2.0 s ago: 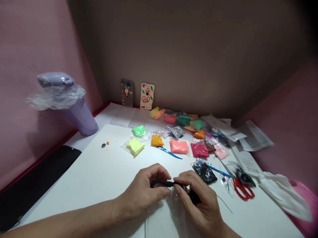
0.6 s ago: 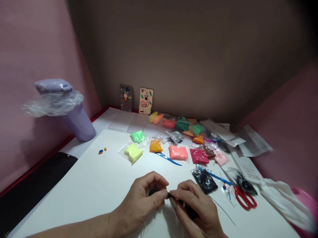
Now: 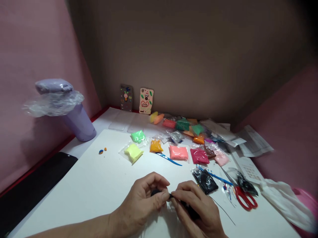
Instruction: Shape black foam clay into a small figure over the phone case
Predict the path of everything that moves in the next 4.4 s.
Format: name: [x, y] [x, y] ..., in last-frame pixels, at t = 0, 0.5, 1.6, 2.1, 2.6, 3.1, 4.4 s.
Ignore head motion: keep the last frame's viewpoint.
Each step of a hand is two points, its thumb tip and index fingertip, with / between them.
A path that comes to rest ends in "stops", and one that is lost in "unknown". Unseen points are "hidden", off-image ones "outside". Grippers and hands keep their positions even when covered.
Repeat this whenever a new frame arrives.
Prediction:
clear phone case: [160, 221] [161, 221] [161, 220] [161, 218] [160, 216] [157, 216] [153, 213]
black foam clay strip: [169, 196] [169, 196] [169, 197] [170, 196] [168, 192] [165, 187] [160, 181]
black foam clay lump: [192, 213] [195, 211] [194, 209] [196, 208] [197, 206] [194, 208] [196, 209]
left hand: [171, 192]/[169, 188] [173, 192]/[170, 195] [172, 195]/[170, 194] [172, 193]/[170, 194] [168, 186]/[167, 188] [168, 191]/[166, 184] [166, 184]/[162, 179]
right hand: [179, 202]/[172, 197] [180, 202]/[175, 196] [180, 200]/[176, 202] [182, 198]/[178, 201] [183, 197]/[177, 191] [177, 202]/[175, 186] [182, 206]/[171, 193]

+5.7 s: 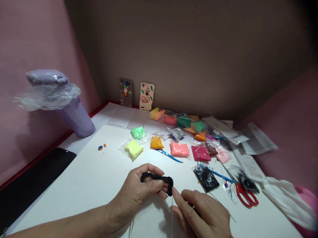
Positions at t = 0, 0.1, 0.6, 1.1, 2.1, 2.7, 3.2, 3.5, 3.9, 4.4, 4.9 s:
black foam clay strip: [160, 177] [160, 177] [160, 180] [159, 177] [158, 176] [160, 181] [162, 187] [162, 187] [160, 182] stops
black foam clay lump: hidden hidden hidden hidden [191, 218] hidden hidden hidden hidden hidden [195, 209]
left hand: [167, 180]/[162, 174] [167, 179]/[161, 174] [168, 182]/[163, 177] [167, 180]/[161, 175] [166, 180]/[161, 174] [168, 185]/[164, 180] [170, 191]/[167, 185] [169, 191]/[165, 185] [168, 186]/[164, 181] stops
right hand: [177, 206]/[172, 191] [176, 206]/[172, 193] [172, 210]/[169, 194] [179, 204]/[176, 192] [170, 217]/[169, 199] [180, 200]/[177, 187] [181, 198]/[172, 185] [185, 197]/[175, 188] [184, 200]/[176, 186] [184, 201]/[178, 187] [177, 210]/[172, 193]

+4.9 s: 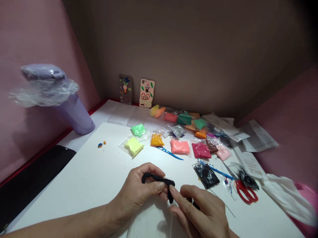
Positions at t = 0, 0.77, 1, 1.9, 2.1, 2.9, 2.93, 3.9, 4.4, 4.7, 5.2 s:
clear phone case: [152, 212] [154, 213] [157, 214] [157, 213] [157, 214] [160, 214] [160, 214] [161, 220] [161, 216] stops
black foam clay strip: [160, 178] [162, 179] [164, 180] [164, 182] [164, 182] [166, 182] [166, 182] [165, 190] [167, 188] stops
black foam clay lump: [196, 206] [198, 200] [200, 201] [195, 199] [193, 199] [196, 197] [196, 197] [191, 207] [202, 192] [196, 196] [200, 195]
left hand: [167, 183]/[164, 177] [169, 184]/[166, 176] [169, 189]/[168, 177] [169, 190]/[168, 179] [170, 192]/[169, 180] [170, 194]/[170, 178] [170, 194]/[170, 179] [173, 204]/[173, 177] [172, 197]/[169, 171] stops
right hand: [177, 206]/[173, 190] [182, 203]/[175, 186] [182, 201]/[176, 184] [178, 209]/[172, 184] [176, 210]/[171, 185] [179, 200]/[173, 183] [180, 199]/[174, 183] [178, 203]/[169, 185] [189, 204]/[177, 187] [180, 206]/[171, 189] [186, 202]/[177, 188]

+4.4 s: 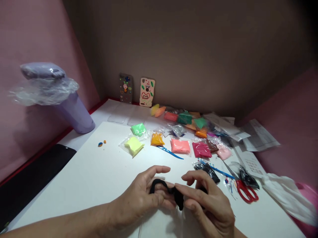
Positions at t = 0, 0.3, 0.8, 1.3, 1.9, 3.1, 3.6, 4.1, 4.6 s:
clear phone case: [161, 215] [161, 215] [161, 214] [161, 213] [160, 215] [159, 216] [162, 210] [167, 208] [170, 207]
black foam clay strip: [167, 187] [166, 185] [167, 185] [168, 186] [167, 187] [164, 185] [167, 180] [173, 181] [175, 178]
black foam clay lump: [202, 191] [196, 195] [201, 194] [207, 188] [196, 191] [194, 195] [194, 200] [199, 199] [201, 197]
left hand: [173, 196]/[170, 170] [169, 196]/[170, 171] [171, 197]/[170, 171] [173, 197]/[170, 170] [173, 203]/[173, 174] [173, 201]/[174, 175] [168, 191]/[166, 171] [164, 190]/[165, 178] [165, 187]/[164, 175]
right hand: [190, 203]/[178, 186] [180, 205]/[171, 188] [186, 201]/[177, 187] [192, 192]/[183, 180] [186, 200]/[175, 186] [181, 204]/[171, 188] [176, 200]/[173, 180] [180, 195]/[180, 180] [180, 192]/[181, 178]

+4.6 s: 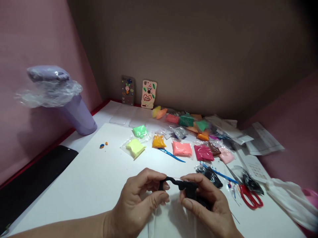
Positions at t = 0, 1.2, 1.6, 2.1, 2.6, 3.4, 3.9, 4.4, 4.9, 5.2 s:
clear phone case: [172, 212] [165, 213] [162, 214] [163, 215] [162, 215] [168, 211] [169, 211] [168, 213] [165, 215] [165, 215]
black foam clay lump: [204, 202] [198, 209] [196, 211] [197, 208] [196, 210] [201, 206] [201, 204] [200, 207] [198, 208] [197, 209]
left hand: [167, 191]/[166, 179] [166, 176]/[167, 184] [165, 179]/[165, 184] [168, 182]/[166, 184] [167, 179]/[165, 183] [157, 170]/[160, 173] [162, 169]/[162, 175] [157, 167]/[162, 174] [167, 176]/[164, 182] [166, 177]/[164, 183]
right hand: [182, 197]/[183, 182] [178, 197]/[179, 185] [176, 199]/[177, 188] [177, 196]/[178, 185] [175, 199]/[178, 186] [180, 192]/[183, 180] [180, 191]/[183, 180] [179, 193]/[181, 182] [176, 195]/[178, 184] [175, 197]/[177, 185]

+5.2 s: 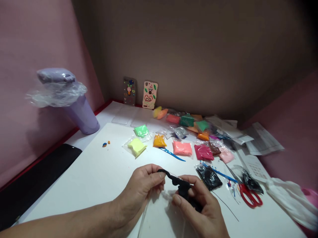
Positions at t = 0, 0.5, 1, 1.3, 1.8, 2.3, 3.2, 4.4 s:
clear phone case: [165, 210] [165, 210] [164, 211] [166, 209] [169, 207] [170, 206] [172, 209] [172, 213]
black foam clay lump: [196, 204] [195, 203] [195, 204] [198, 203] [199, 203] [199, 208] [199, 208] [198, 211]
left hand: [167, 174]/[165, 180] [167, 177]/[165, 181] [166, 178]/[165, 181] [162, 174]/[164, 178] [163, 171]/[160, 174] [154, 164]/[160, 169] [167, 174]/[165, 176] [163, 179]/[162, 184]
right hand: [175, 192]/[177, 182] [175, 191]/[177, 182] [174, 193]/[177, 183] [177, 189]/[179, 181] [179, 189]/[181, 179] [181, 186]/[182, 177] [180, 189]/[180, 178] [177, 192]/[176, 181]

